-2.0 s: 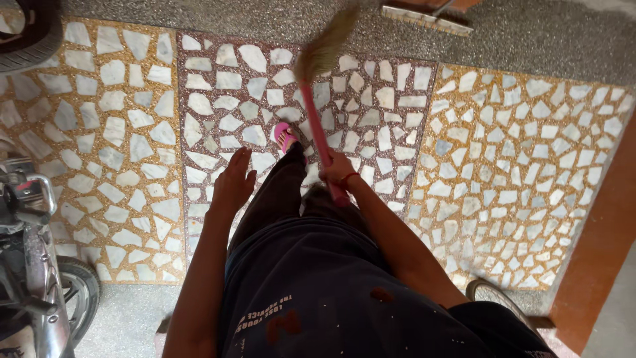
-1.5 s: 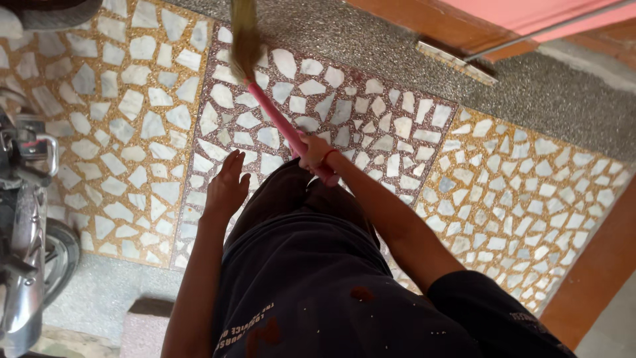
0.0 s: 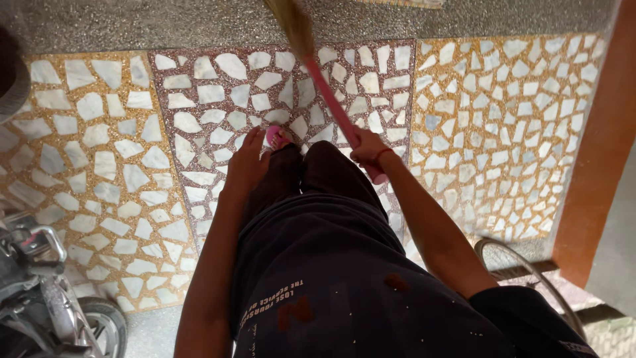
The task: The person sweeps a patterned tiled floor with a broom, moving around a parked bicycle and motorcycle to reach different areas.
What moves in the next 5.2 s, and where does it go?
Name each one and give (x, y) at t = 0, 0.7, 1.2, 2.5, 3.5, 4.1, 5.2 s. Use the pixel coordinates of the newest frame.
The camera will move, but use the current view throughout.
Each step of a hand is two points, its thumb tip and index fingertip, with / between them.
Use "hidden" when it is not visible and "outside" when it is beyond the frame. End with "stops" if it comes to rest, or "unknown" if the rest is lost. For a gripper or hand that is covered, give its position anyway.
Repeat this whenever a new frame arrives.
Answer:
grass broom with pink handle: (321, 84) (357, 140) (425, 232) (284, 141) (261, 81) (192, 71) (152, 61)
left hand: (269, 152)/(262, 131) (305, 185)/(303, 163) (325, 255)/(325, 237) (277, 179)/(268, 156) (245, 141)/(230, 119) (234, 129)/(213, 113) (247, 87)/(224, 93)
right hand: (353, 157)/(351, 129) (387, 232)/(391, 200) (409, 288)/(414, 279) (354, 199)/(341, 166) (342, 142)/(328, 110) (288, 89)/(265, 71) outside/(199, 5)

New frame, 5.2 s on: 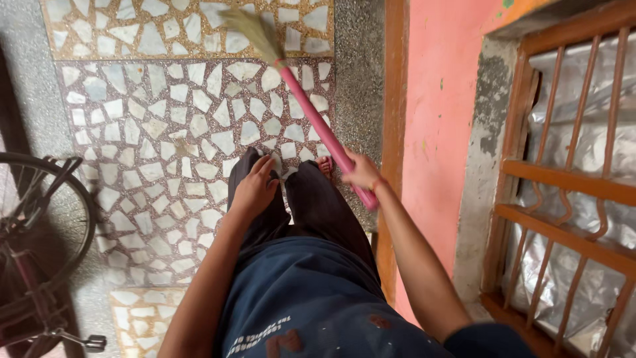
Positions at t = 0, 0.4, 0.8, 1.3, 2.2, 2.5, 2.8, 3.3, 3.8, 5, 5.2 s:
grass broom with pink handle: (303, 99) (368, 166) (260, 161) (254, 159) (203, 178) (272, 190) (253, 195) (245, 160) (327, 139) (327, 40) (321, 9)
left hand: (276, 182)/(272, 160) (276, 190)/(274, 169) (233, 220)/(225, 198) (199, 243)/(192, 222) (187, 259)/(180, 240) (190, 248)/(184, 229) (196, 248)/(191, 230) (211, 229)/(207, 210) (234, 203)/(229, 182) (311, 51)/(316, 11) (302, 24)/outside
right hand: (346, 180)/(343, 144) (373, 245)/(379, 217) (291, 222)/(290, 198) (292, 236)/(297, 202) (243, 230)/(241, 207) (299, 268)/(304, 234) (280, 258)/(281, 231) (289, 255)/(294, 213) (330, 210)/(338, 187) (340, 126)/(347, 100) (344, 97)/(350, 73)

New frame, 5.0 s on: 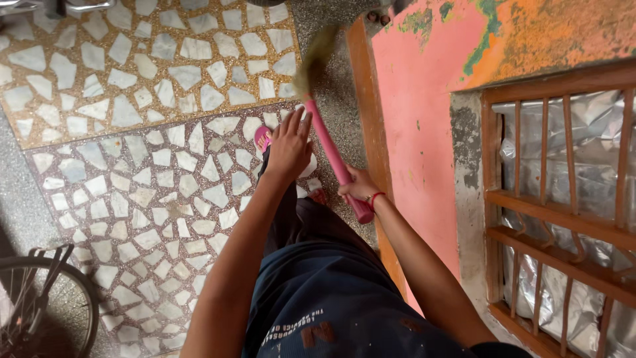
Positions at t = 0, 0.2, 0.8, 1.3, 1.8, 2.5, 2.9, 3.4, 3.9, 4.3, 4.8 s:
grass broom with pink handle: (316, 117) (310, 102) (310, 51) (325, 4) (329, 11) (272, 88) (385, 90) (302, 96) (394, 78) (374, 10) outside
left hand: (309, 141)/(309, 109) (296, 119)/(297, 85) (258, 101)/(254, 67) (227, 96)/(217, 64) (224, 114)/(213, 84) (287, 133)/(271, 106) (320, 135)/(307, 109) (324, 151)/(308, 127) (331, 114)/(320, 87) (306, 34)/(298, 2) outside
right hand: (342, 193)/(342, 165) (347, 178)/(345, 150) (310, 117)/(312, 109) (315, 58)/(319, 54) (361, 94)/(361, 62) (341, 140)/(323, 113) (426, 168)/(423, 131) (361, 150)/(348, 123) (427, 155)/(422, 119) (371, 73)/(373, 65) (347, 36)/(351, 18)

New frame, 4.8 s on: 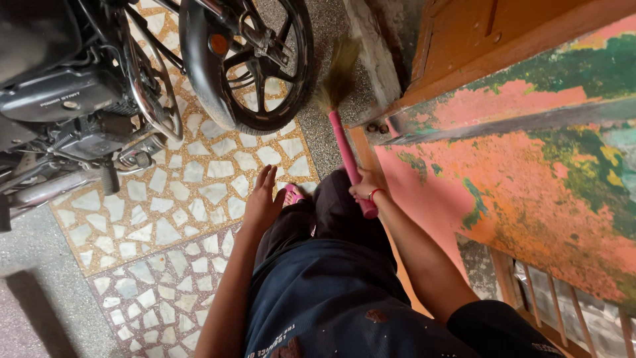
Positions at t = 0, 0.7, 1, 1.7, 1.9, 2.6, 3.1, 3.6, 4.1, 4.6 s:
grass broom with pink handle: (337, 125) (343, 51) (354, 24) outside outside outside outside outside outside outside
left hand: (284, 190)/(273, 167) (316, 93)/(302, 71) (329, 56)/(313, 36) (339, 12)/outside (342, 2)/outside outside outside outside outside outside
right hand: (351, 192)/(353, 170) (377, 111)/(375, 89) (387, 84)/(382, 62) outside outside outside outside outside outside outside

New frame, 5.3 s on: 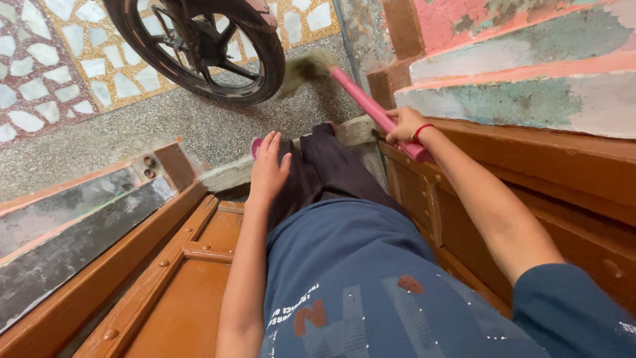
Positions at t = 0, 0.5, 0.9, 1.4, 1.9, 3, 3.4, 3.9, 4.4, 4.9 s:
grass broom with pink handle: (350, 87) (355, 132) (360, 89) (325, 134) (337, 61) (355, 58) outside outside outside (360, 8)
left hand: (288, 156)/(276, 133) (278, 146)/(269, 122) (261, 128)/(255, 103) outside outside outside outside outside outside outside
right hand: (392, 143)/(382, 117) (410, 180)/(396, 153) (397, 175)/(398, 137) (321, 177)/(323, 168) (324, 133)/(337, 108) (314, 117)/(339, 101) (290, 23)/(301, 17) outside (289, 39)/(301, 20) (341, 94)/(363, 67)

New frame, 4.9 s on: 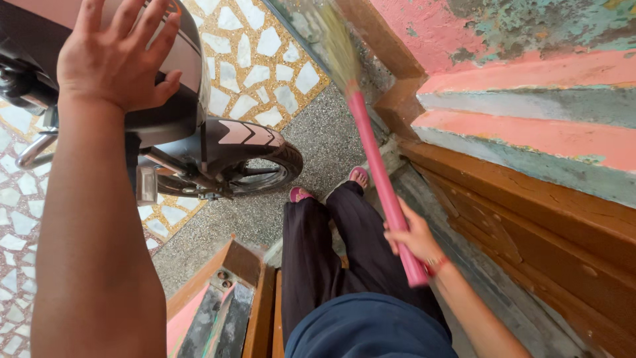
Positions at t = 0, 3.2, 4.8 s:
grass broom with pink handle: (369, 142) (345, 124) (332, 88)
right hand: (388, 236)/(395, 193) (407, 144)/(373, 120) (371, 78)/(351, 86)

